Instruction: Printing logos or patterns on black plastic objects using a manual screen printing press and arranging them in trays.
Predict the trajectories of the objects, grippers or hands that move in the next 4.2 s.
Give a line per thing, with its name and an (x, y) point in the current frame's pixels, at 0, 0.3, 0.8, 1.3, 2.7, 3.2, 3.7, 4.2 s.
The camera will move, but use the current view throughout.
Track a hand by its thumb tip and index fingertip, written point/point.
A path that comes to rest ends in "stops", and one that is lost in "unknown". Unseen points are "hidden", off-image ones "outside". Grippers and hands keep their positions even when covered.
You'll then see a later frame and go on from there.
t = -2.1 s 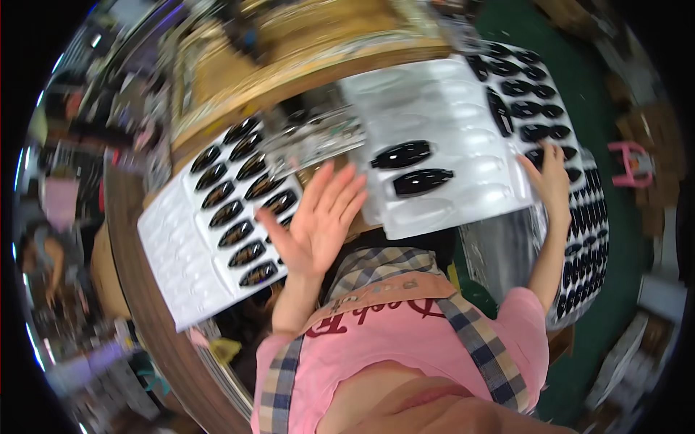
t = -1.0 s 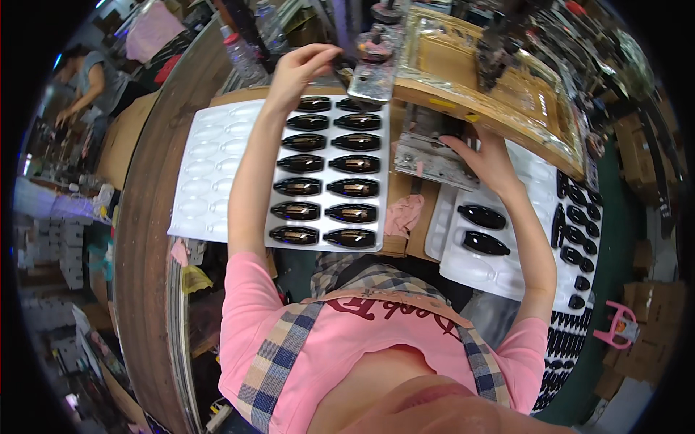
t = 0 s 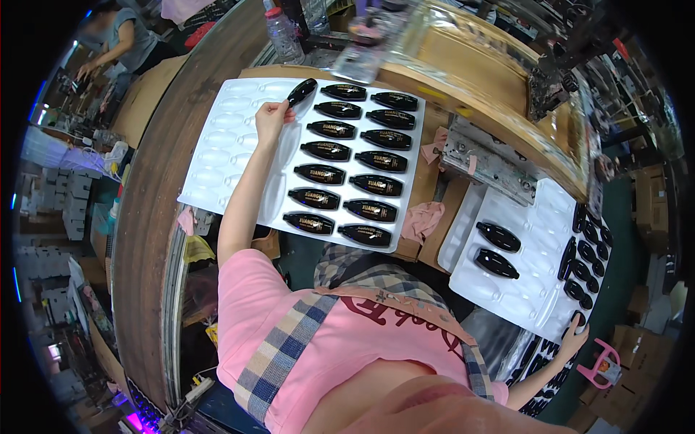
glossy black plastic bottle: hidden hidden (490, 141) (490, 141) (290, 143) stops
glossy black plastic bottle: (579, 320) (576, 331) (572, 337) (560, 208) hidden (487, 142) (332, 123) (271, 192)
glossy black plastic bottle: (584, 302) (584, 302) (584, 302) (584, 302) (578, 319) (564, 205) (492, 145) hidden
glossy black plastic bottle: (586, 302) (586, 302) (586, 302) (586, 302) (586, 302) (586, 302) (586, 302) (587, 273)
left hand: (286, 101)/(284, 107) (296, 109)/(291, 115) (414, 100)/(413, 86) (457, 58)/(457, 52) (279, 158)/(272, 162) (468, 101)/(466, 94) (291, 108)/(296, 100) (258, 216)/(254, 212)
right hand: (577, 318)/(589, 323) (571, 325)/(579, 331) (571, 332)/(580, 330) (550, 224)/(564, 204) (581, 316)/(587, 314) (556, 217)/(570, 201) (491, 168)/(503, 151) (583, 265)/(595, 263)

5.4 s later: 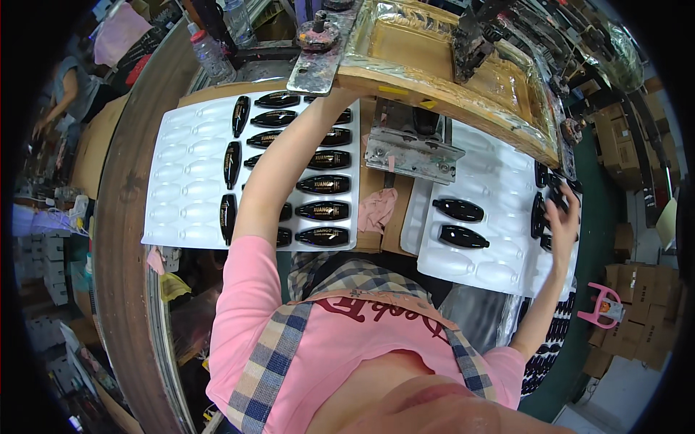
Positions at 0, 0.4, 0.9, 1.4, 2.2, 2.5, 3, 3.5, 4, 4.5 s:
glossy black plastic bottle: (426, 120) (300, 89) (208, 106) (213, 108) stops
glossy black plastic bottle: (558, 197) (438, 125) hidden hidden (420, 129) (420, 129) (306, 53) (203, 122) (211, 126) (211, 126)
glossy black plastic bottle: (538, 215) (538, 215) (538, 215) (538, 215) (549, 211) (520, 167) (446, 129) (359, 127) (277, 135) (217, 147)
glossy black plastic bottle: (541, 174) (541, 174) (541, 174) (541, 174) (541, 174) (541, 174) (541, 174) (543, 174) (544, 175) (507, 154)
left hand: (399, 64)/(401, 52) (276, 66)/(284, 57) (187, 104)/(190, 103) (195, 103)/(186, 115) (247, 82)/(246, 74) (389, 83)/(389, 69) (297, 51)/(303, 40) (184, 113)/(187, 128) (192, 113)/(182, 123) (391, 73)/(392, 62)
right hand: (551, 202)/(564, 187) (422, 135)/(434, 116) (511, 170)/(522, 148) (544, 210)/(553, 194) (538, 216)/(554, 206) (521, 175)/(524, 159) (418, 134)/(435, 109) (535, 160)/(542, 153) (539, 173)/(554, 168) (512, 158)/(511, 147)

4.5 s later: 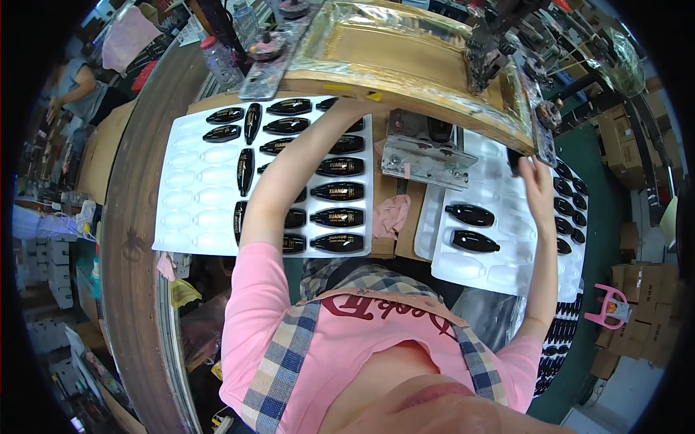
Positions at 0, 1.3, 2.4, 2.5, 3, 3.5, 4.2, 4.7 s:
glossy black plastic bottle: (516, 161) hidden (446, 129) stops
glossy black plastic bottle: (563, 246) (563, 246) (563, 246) (563, 246) (563, 246) (563, 246) (555, 244) (526, 176)
left hand: (403, 82)/(404, 71) (187, 137)/(174, 141) (512, 317)/(532, 306) (516, 316)/(537, 306) (502, 315)/(519, 305) (508, 296)/(515, 285) (371, 105)/(372, 95) (398, 68)/(401, 59)
right hand: (520, 164)/(519, 153) (479, 232)/(483, 227) (428, 283)/(428, 275) (431, 282)/(430, 274) (434, 279)/(433, 275) (435, 274)/(434, 276) (551, 238)/(570, 236) (517, 189)/(529, 166)

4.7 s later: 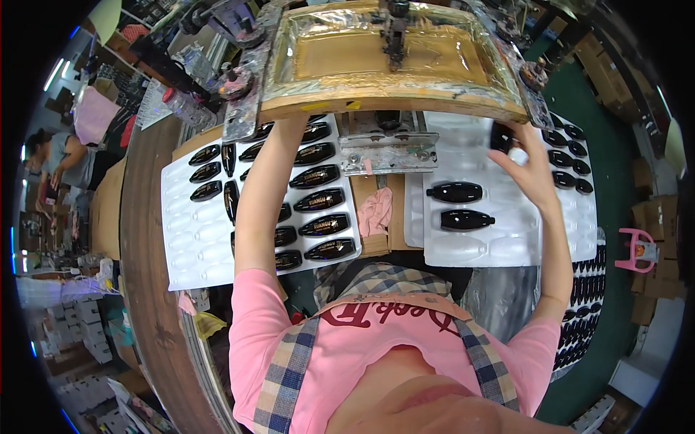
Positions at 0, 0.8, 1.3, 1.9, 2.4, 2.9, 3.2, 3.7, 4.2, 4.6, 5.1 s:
glossy black plastic bottle: (388, 118) (196, 219) (202, 216) stops
glossy black plastic bottle: (502, 136) hidden hidden (395, 111) (209, 202) (214, 228) (204, 237) stops
glossy black plastic bottle: (563, 179) (563, 176) (563, 174) (471, 113) hidden hidden hidden hidden (205, 241) (218, 249) (213, 256)
glossy black plastic bottle: (559, 158) (559, 158) (559, 158) (559, 158) (559, 158) (562, 152) (561, 153) (425, 105) hidden hidden hidden
glossy black plastic bottle: (554, 138) (554, 138) (554, 138) (554, 138) (554, 138) (554, 138) (554, 138) (554, 138) (550, 128) (548, 121) (525, 127)
left hand: (340, 65)/(341, 55) (177, 214)/(168, 219) (184, 200)/(176, 202) (353, 68)/(352, 59) (185, 198)/(188, 193) (195, 227)/(196, 235) (218, 174)/(209, 168) (331, 56)/(333, 50) (179, 238)/(185, 239) (196, 243)/(200, 259) (297, 115)/(295, 105)
right hand: (493, 153)/(501, 124) (503, 128)/(511, 111) (561, 169)/(572, 167) (467, 124)/(469, 103) (470, 120)/(476, 98) (554, 154)/(575, 151) (560, 155)/(564, 144) (423, 116)/(432, 94) (494, 109)/(494, 95) (540, 125)/(559, 121) (517, 129)/(522, 112)

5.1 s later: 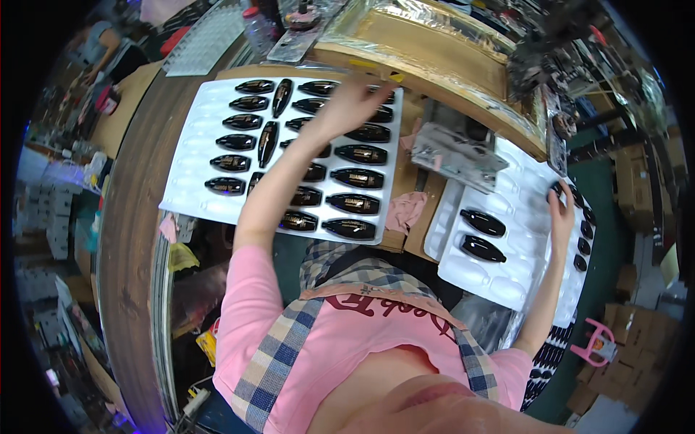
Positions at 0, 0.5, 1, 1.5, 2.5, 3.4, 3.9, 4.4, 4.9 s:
glossy black plastic bottle: hidden (371, 87) (226, 176) (229, 180) (217, 208) hidden hidden (224, 213) (224, 213)
glossy black plastic bottle: (558, 193) (466, 129) hidden hidden (500, 171) (530, 221) (517, 247) (521, 236) (527, 200)
left hand: (384, 91)/(381, 81) (344, 58)/(351, 50) (197, 167)/(201, 158) (199, 169)/(203, 159) (196, 201)/(197, 196) outside outside outside outside
right hand: (550, 191)/(558, 180) (464, 143)/(473, 132) (533, 166)/(539, 149) (526, 165)/(531, 152) (498, 166)/(508, 152) (560, 216)/(524, 203) (522, 251)/(518, 229) (494, 260)/(509, 230) (496, 218)/(509, 193)

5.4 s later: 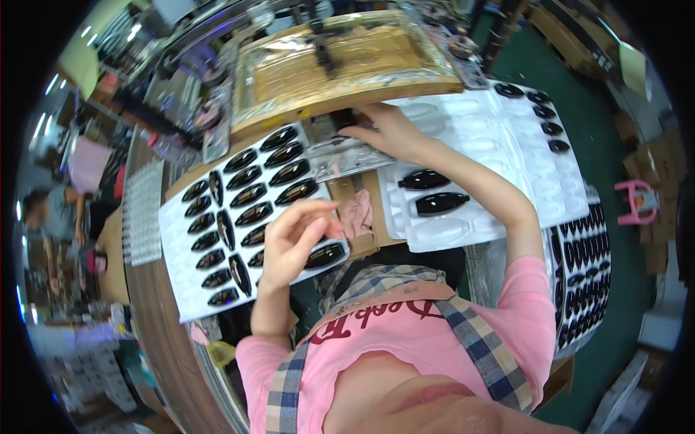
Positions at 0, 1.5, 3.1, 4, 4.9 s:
glossy black plastic bottle: (345, 117) hidden hidden (168, 200) hidden
glossy black plastic bottle: (539, 98) (414, 102) hidden (352, 132) (170, 210)
glossy black plastic bottle: (544, 112) (544, 112) (544, 112) (518, 84) hidden
left hand: (324, 219)/(333, 200) (297, 75)/(298, 67) (172, 196)/(167, 191) (303, 108)/(301, 96) (153, 213)/(150, 210)
right hand: (349, 135)/(348, 105) (409, 115)/(410, 93) (516, 110)/(523, 100) (508, 89)/(510, 77) (443, 97)/(445, 82)

